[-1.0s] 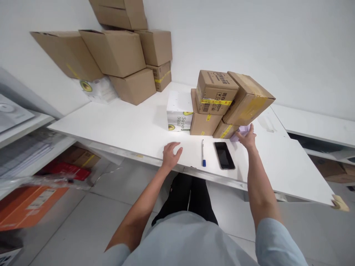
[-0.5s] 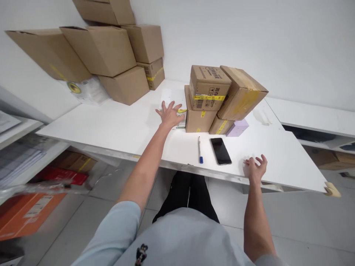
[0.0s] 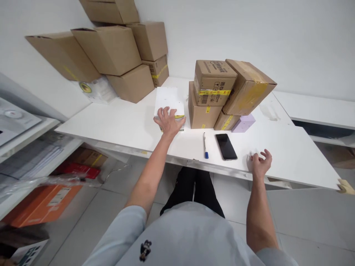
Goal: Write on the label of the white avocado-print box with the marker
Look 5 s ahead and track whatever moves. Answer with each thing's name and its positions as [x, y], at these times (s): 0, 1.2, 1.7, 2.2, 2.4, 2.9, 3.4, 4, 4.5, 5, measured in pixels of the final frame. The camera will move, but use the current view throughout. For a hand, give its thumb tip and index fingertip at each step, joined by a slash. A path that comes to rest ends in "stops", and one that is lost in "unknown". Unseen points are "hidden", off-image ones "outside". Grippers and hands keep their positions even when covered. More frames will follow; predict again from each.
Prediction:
white avocado-print box: [169, 108] [173, 133] [172, 132] [170, 133] [162, 130] [167, 136] stops
left hand: [183, 119]/[176, 112] [169, 161]/[143, 138] [169, 160]/[147, 140] unknown
right hand: [255, 154]/[264, 149] [244, 151]/[250, 146] [194, 143]/[194, 129] [193, 144]/[195, 132] [188, 146]/[188, 139] [189, 151]/[185, 148] [175, 153]/[179, 133] [171, 149]/[175, 131] [172, 150]/[176, 130] [169, 153]/[172, 132]

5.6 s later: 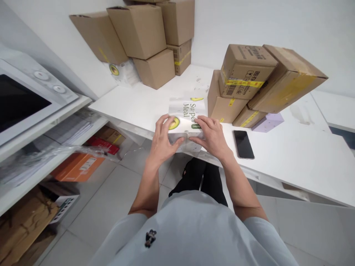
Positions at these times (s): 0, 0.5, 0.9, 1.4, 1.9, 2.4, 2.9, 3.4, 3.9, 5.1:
white avocado-print box: [187, 120] [194, 123] [204, 122] [192, 124] [189, 128] [191, 126] [192, 126] [199, 129] stops
white marker with blue cap: [226, 142] [226, 142] [226, 142] [226, 142] [222, 136] [222, 140] [249, 138] [228, 122] [213, 116] [209, 111]
left hand: [184, 138]/[175, 118] [173, 139]/[170, 130] [180, 138]/[178, 131] [175, 137]/[174, 129] [181, 141]/[175, 128] [182, 140]/[182, 131] [183, 141]/[183, 131] [194, 144]/[195, 135] [203, 148]/[199, 132] [204, 144]/[200, 129]
right hand: [189, 138]/[193, 121] [200, 136]/[205, 119] [219, 138]/[226, 124] [211, 142]/[215, 131] [224, 144]/[216, 137] [224, 142]/[219, 140] [242, 133]/[246, 135] [216, 116]/[218, 114] [205, 112]/[210, 114] [200, 110]/[203, 113]

